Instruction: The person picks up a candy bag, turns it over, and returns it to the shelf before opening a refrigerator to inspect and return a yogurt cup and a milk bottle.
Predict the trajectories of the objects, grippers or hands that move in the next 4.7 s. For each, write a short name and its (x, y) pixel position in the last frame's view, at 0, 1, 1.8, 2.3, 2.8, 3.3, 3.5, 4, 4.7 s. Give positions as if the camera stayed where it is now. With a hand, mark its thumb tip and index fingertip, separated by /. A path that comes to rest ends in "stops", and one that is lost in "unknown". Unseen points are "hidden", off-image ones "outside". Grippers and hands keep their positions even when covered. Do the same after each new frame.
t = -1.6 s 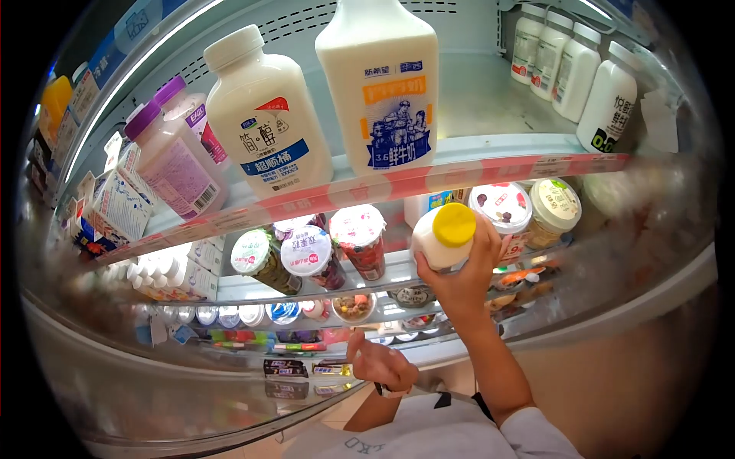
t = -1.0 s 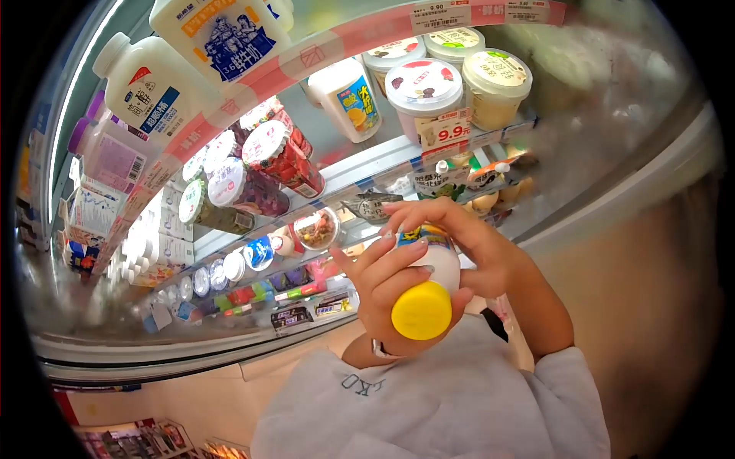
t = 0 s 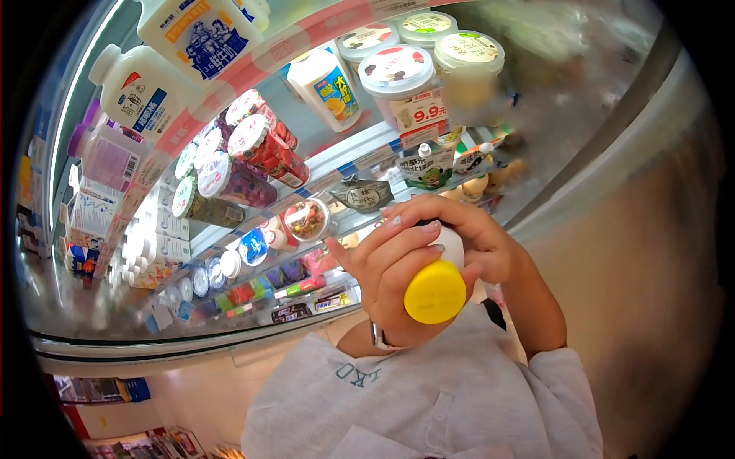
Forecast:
yellow-capped drink bottle: (435, 264) (302, 153) (368, 221) (314, 126) (333, 103) (324, 117) stops
left hand: (476, 268)/(435, 255) (300, 127)/(253, 129) (375, 239)/(299, 193) (360, 126)/(254, 139) (372, 112)/(287, 99) (402, 209)/(323, 208) (334, 281)/(292, 283) (345, 305)/(303, 295) (366, 295)/(334, 275)
right hand: (448, 277)/(404, 223) (440, 232)/(422, 173) (390, 267)/(412, 210) (457, 260)/(468, 235) (480, 283)/(482, 263) (468, 276)/(466, 260) (457, 265)/(456, 248) (450, 125)/(455, 93) outside

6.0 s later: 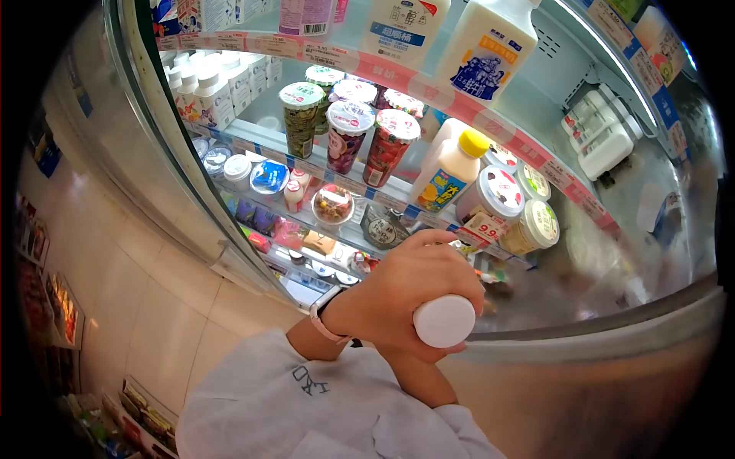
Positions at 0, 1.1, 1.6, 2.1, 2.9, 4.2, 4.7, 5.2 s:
small white-capped milk bottle: (441, 301) (443, 315) (448, 318) (449, 319) (426, 255) (420, 308) (427, 323) (420, 339)
left hand: (459, 348)/(475, 310) (465, 360)/(479, 330) (472, 360)/(485, 333) (474, 359)/(487, 331) (419, 256)/(435, 193) (409, 308)/(420, 262) (413, 341)/(427, 273) (413, 363)/(433, 303)
right hand: (411, 280)/(456, 275) (404, 284)/(455, 281) (403, 283)/(454, 281) (402, 279)/(451, 277) (409, 295)/(448, 252) (412, 328)/(386, 333) unknown

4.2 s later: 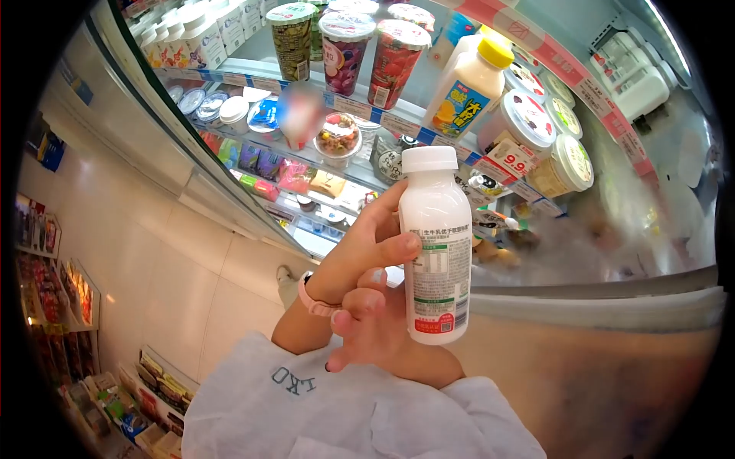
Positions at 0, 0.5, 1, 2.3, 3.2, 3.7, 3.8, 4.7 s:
small white-capped milk bottle: (436, 248) (447, 275) (439, 307) (419, 360) (437, 359) stops
left hand: (419, 236)/(436, 185) (423, 286)/(445, 199) (422, 320)/(453, 238) (387, 381)/(447, 283) unknown

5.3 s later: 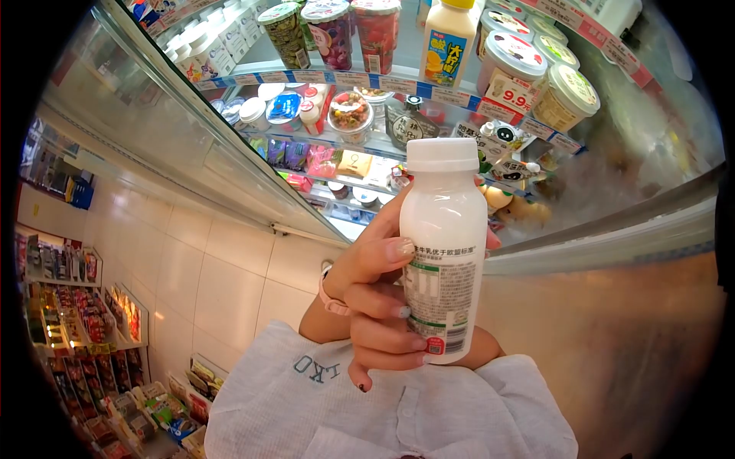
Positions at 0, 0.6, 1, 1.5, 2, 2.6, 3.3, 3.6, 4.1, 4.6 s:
small white-capped milk bottle: (442, 252) (449, 249) (451, 250) (446, 250) (430, 232) (425, 239) (420, 259) (431, 264) (456, 266) (450, 255)
right hand: (452, 289)/(431, 328) (465, 289)/(442, 327) (470, 288)/(447, 328) (473, 280)/(445, 320) (412, 258)/(447, 191) (384, 241)/(426, 196) (378, 259)/(432, 218) (390, 261)/(441, 222) (414, 274)/(459, 227) (412, 261)/(452, 222)

